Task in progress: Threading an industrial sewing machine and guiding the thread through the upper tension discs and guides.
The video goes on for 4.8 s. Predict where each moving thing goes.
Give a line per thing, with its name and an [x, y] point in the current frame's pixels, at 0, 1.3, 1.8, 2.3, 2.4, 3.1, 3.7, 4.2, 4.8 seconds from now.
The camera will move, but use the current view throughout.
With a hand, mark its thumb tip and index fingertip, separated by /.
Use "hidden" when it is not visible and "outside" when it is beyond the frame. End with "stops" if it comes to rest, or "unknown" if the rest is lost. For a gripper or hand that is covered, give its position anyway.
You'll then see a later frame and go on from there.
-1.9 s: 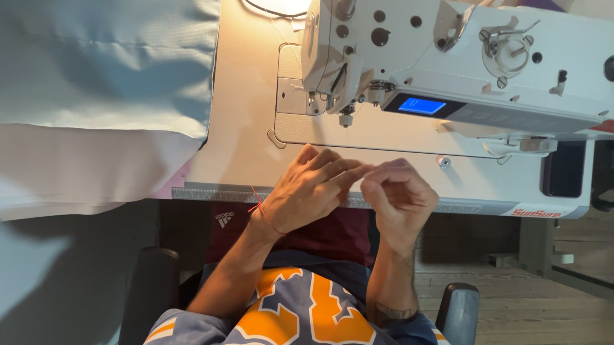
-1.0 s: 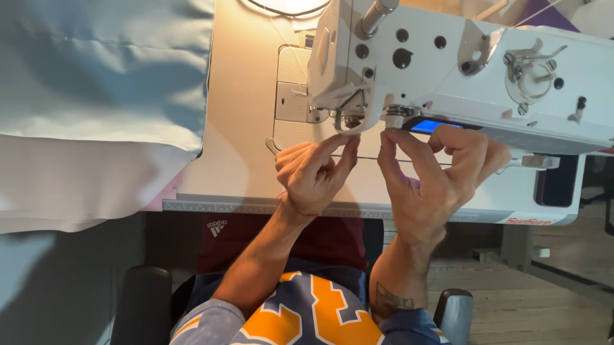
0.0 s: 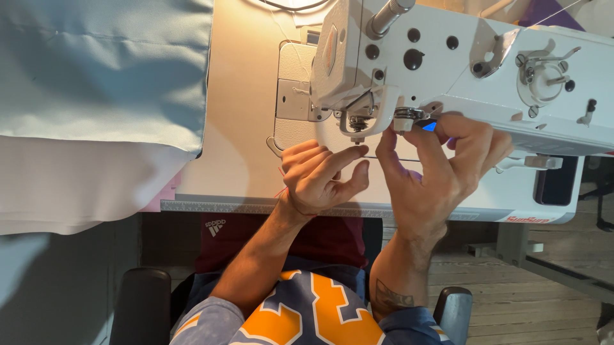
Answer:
white sewing thread: [382, 134] [356, 145] [345, 197] [350, 197] [352, 192] [334, 120] [320, 130] [328, 130] [334, 129]
left hand: [362, 153]/[362, 143] [334, 151]/[335, 156] [330, 246]/[326, 244] [354, 201]/[347, 171] [361, 175]/[369, 148] [336, 129]/[341, 122] [315, 135]/[320, 136] [323, 135]/[326, 131] [328, 137]/[330, 130]
right hand: [386, 132]/[401, 129] [385, 152]/[407, 140] [348, 184]/[360, 164] [356, 223]/[353, 216] [358, 224]/[356, 217] [364, 199]/[370, 192] [371, 192]/[381, 178] [369, 193]/[377, 179] [367, 196]/[376, 182]

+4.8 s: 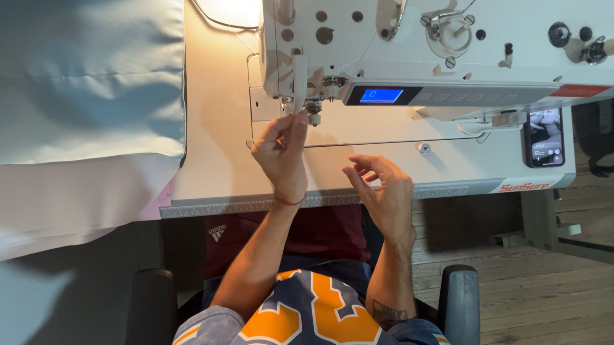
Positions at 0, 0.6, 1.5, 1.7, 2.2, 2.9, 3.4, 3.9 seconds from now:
white sewing thread: [306, 112] [328, 110] [280, 97] [279, 104] [297, 116] [304, 114] [306, 120] [324, 125]
left hand: [302, 120]/[303, 114] [329, 119]/[324, 111] [280, 99]/[280, 99] [274, 107]/[271, 107] [293, 122]/[284, 118] [297, 121]/[289, 115] [302, 128]/[296, 121] [326, 147]/[319, 137]
right hand: [345, 169]/[353, 157] [346, 170]/[353, 157] [345, 169]/[352, 156] [346, 165]/[353, 154] [312, 134]/[329, 113] [310, 114]/[326, 103] [309, 124]/[333, 114] [316, 118]/[328, 113]

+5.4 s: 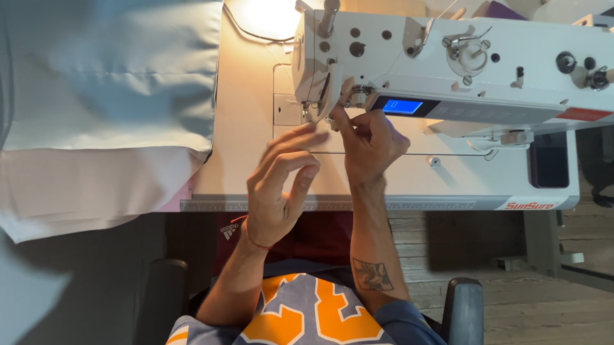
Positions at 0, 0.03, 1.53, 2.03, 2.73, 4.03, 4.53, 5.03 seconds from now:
white sewing thread: [334, 111] [334, 110] [337, 120] [335, 114] [332, 107] [324, 176] [318, 236] outside
left hand: [315, 160]/[312, 158] [316, 161]/[313, 159] [351, 104]/[335, 101] [340, 97]/[334, 99] [334, 105]/[321, 109] [322, 191]/[305, 181] [332, 291]/[292, 273] outside
right hand: [336, 108]/[355, 127] [336, 107]/[356, 127] [315, 138]/[322, 120] [309, 136]/[321, 114] [302, 143]/[317, 111] [307, 157]/[329, 130] [305, 254]/[311, 241] outside/[336, 338]

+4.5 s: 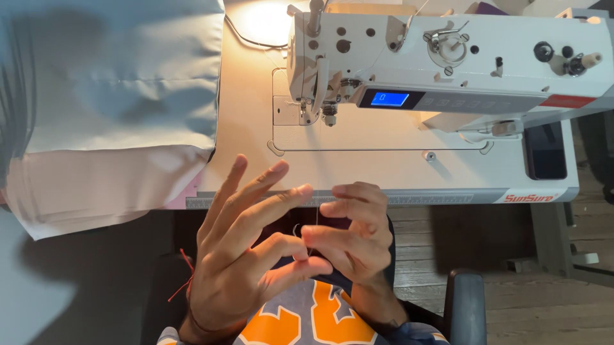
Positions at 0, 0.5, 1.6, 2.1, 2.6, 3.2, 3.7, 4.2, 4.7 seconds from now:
white sewing thread: [317, 222] [325, 331] outside [360, 274] [356, 125] [353, 101] [349, 94] [333, 96] [315, 92]
left hand: [329, 271]/[292, 253] outside/[304, 339] outside [357, 278]/[350, 271] [335, 155]/[318, 144] [335, 114]/[320, 110] [340, 99]/[336, 93] [336, 101]/[328, 95] [298, 122]/[297, 116]
right hand: [305, 241]/[310, 228] [327, 325]/[333, 313] outside [360, 270]/[379, 260] [352, 132]/[363, 130] [353, 102]/[355, 110] [350, 97]/[349, 101] [339, 102]/[344, 103] [386, 142]/[393, 143]

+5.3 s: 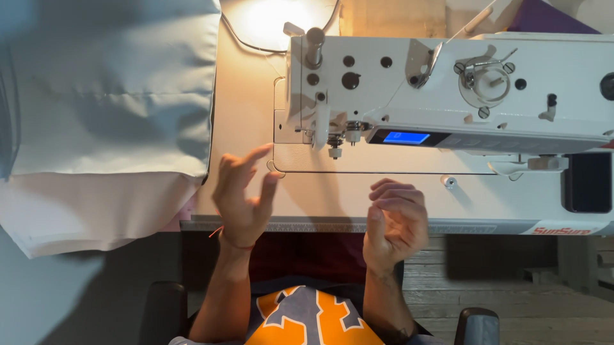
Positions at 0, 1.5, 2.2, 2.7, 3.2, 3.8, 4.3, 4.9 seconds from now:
white sewing thread: [288, 149] [324, 153] [323, 150] [317, 145] [301, 186] [299, 189] [302, 251] [312, 246]
left hand: [276, 170]/[264, 153] [310, 147]/[286, 135] [310, 156]/[306, 154] [308, 152]/[302, 153] [296, 186]/[293, 184] [292, 201]/[287, 199] [289, 256]/[276, 254] [300, 261]/[296, 248]
right hand: [374, 205]/[384, 203] [338, 160]/[328, 186] [334, 151]/[335, 153] [327, 146]/[333, 146] [299, 218]/[304, 213] [308, 203]/[308, 196] [315, 250]/[317, 247] [318, 244]/[324, 240]

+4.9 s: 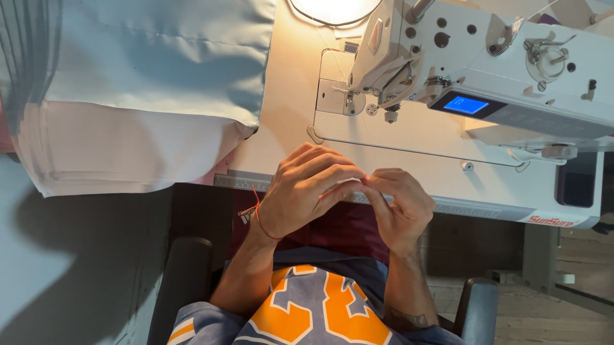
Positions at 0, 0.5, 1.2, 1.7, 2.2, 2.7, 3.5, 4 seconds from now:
white sewing thread: [364, 180] [357, 173] [358, 144] [358, 108] [354, 103] [350, 106] [351, 89] [349, 89]
left hand: [357, 189]/[358, 173] [354, 181]/[347, 172] [343, 139]/[350, 128] [347, 103]/[337, 99] [337, 92]/[330, 92] [343, 110]/[335, 110] [343, 91]/[339, 85] [341, 92]/[340, 85]
right hand: [362, 185]/[370, 179] [356, 176]/[363, 172] [360, 154]/[363, 150] [363, 106]/[367, 107] [357, 103]/[364, 106] [359, 102]/[365, 103] [359, 95]/[363, 97] [357, 94]/[361, 94]

